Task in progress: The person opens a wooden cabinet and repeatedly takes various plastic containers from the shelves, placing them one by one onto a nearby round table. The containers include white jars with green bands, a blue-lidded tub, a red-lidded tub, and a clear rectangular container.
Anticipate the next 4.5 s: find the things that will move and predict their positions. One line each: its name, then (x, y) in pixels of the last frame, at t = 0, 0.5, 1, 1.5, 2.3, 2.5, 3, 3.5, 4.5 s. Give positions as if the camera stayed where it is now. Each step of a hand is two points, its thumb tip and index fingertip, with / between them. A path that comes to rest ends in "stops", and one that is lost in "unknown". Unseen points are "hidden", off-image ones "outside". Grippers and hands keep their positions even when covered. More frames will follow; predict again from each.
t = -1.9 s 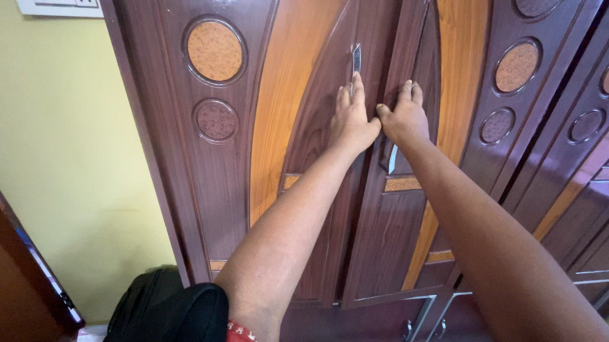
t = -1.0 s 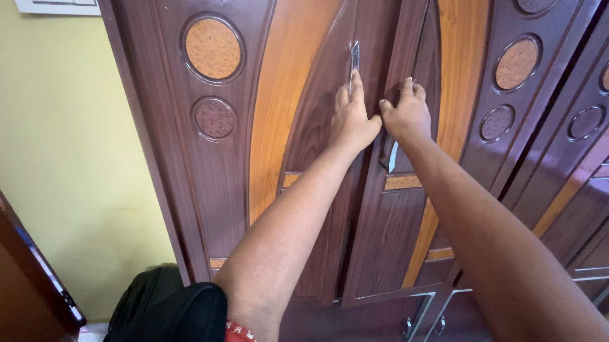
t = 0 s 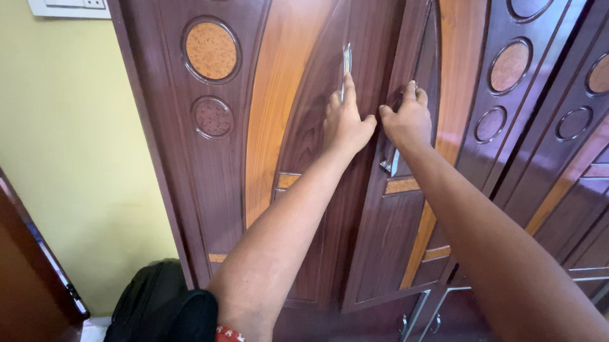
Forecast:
left wooden cabinet door: (261, 141) (250, 148) (231, 164) (206, 172) (97, 173) (102, 172) (165, 143) stops
right wooden cabinet door: (447, 141) (438, 149) (452, 175) (483, 186) (516, 194) (517, 199) (495, 199) stops
left hand: (373, 118)/(344, 71) (351, 115)/(319, 65) (298, 128)/(258, 68) (205, 135)/(166, 81) outside (64, 166)/outside (84, 185)/outside (276, 144)/(246, 116) (348, 80)/(336, 77)
right hand: (383, 109)/(416, 81) (395, 107)/(426, 78) (451, 126)/(485, 96) (526, 129)/(554, 105) (561, 135)/(561, 129) (548, 139)/(555, 130) (517, 148)/(538, 133) (429, 143)/(442, 126) (351, 82)/(354, 88)

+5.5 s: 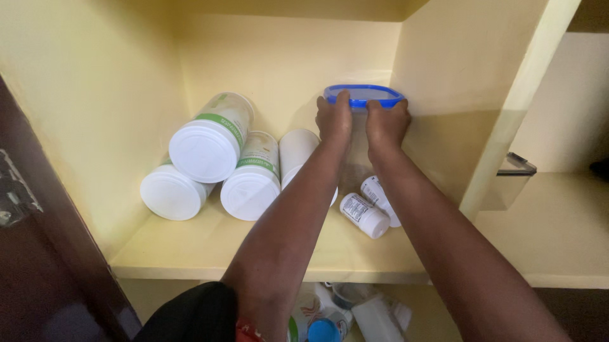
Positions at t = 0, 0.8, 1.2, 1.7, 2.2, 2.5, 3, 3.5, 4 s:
clear tub with blue lid: (362, 128) (365, 109) (367, 111) (368, 106) (389, 99) (397, 134) (455, 236) outside outside
left hand: (346, 92)/(330, 97) (343, 66)/(336, 74) (344, 66)/(333, 74) (339, 61)/(334, 67) (360, 39)/(350, 43) (362, 53)/(351, 60) (394, 140)/(375, 128) (442, 307)/(411, 252) outside
right hand: (370, 104)/(393, 98) (372, 80)/(397, 66) (373, 79)/(397, 68) (373, 76)/(416, 61) (404, 74)/(465, 48) (426, 100)/(484, 63) (514, 221)/(565, 156) outside outside

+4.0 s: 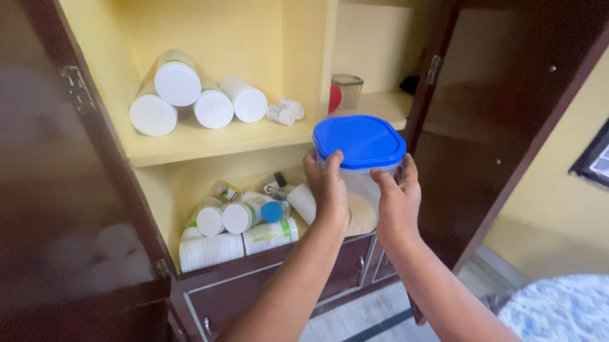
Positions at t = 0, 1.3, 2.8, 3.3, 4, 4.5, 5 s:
clear tub with blue lid: (358, 173) outside hidden hidden hidden hidden hidden
left hand: (337, 152)/(323, 142) outside unknown
right hand: (377, 170)/(402, 150) outside unknown

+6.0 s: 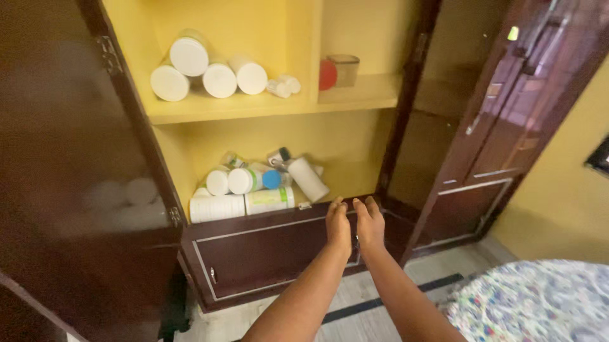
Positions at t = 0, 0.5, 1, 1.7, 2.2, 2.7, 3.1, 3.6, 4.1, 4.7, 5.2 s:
plain white jar: (248, 75) (248, 75) (248, 75) (250, 69) (255, 67) (258, 57) (262, 59) (264, 65) (266, 90) (310, 147) (366, 219)
left hand: (343, 205)/(343, 194) (280, 138)/(279, 131) (258, 84)/(252, 81) (264, 61)/(258, 64) (267, 65)/(258, 68) (263, 55)/(259, 55) (258, 57)/(259, 57) (261, 68)/(263, 64) (264, 88)/(268, 83) (307, 138)/(311, 130) (349, 192)/(354, 180)
right hand: (358, 202)/(362, 196) (291, 139)/(301, 136) (269, 82)/(280, 85) (275, 61)/(280, 77) (271, 62)/(274, 78) (273, 58)/(282, 58) (275, 61)/(285, 58) (283, 72)/(293, 66) (292, 94)/(305, 85) (333, 146)/(349, 133) (383, 202)/(398, 190)

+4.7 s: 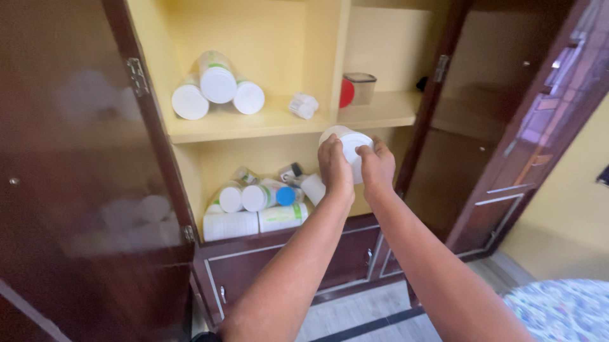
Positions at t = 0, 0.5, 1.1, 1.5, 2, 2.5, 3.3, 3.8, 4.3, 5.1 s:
plain white jar: (347, 150) (408, 215) outside outside outside hidden hidden hidden hidden hidden
left hand: (335, 144)/(336, 136) (384, 196)/(384, 184) (520, 301)/(527, 292) outside outside unknown
right hand: (362, 151)/(375, 138) (418, 204)/(430, 192) (572, 337)/(588, 331) outside unknown

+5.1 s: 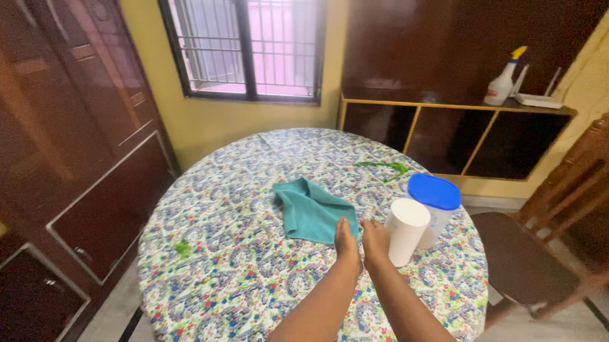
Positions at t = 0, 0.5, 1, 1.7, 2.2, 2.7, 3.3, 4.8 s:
left hand: (344, 222)/(345, 217) (226, 239)/(232, 233) outside outside outside unknown
right hand: (364, 221)/(364, 222) (242, 231)/(243, 232) outside outside outside outside outside outside

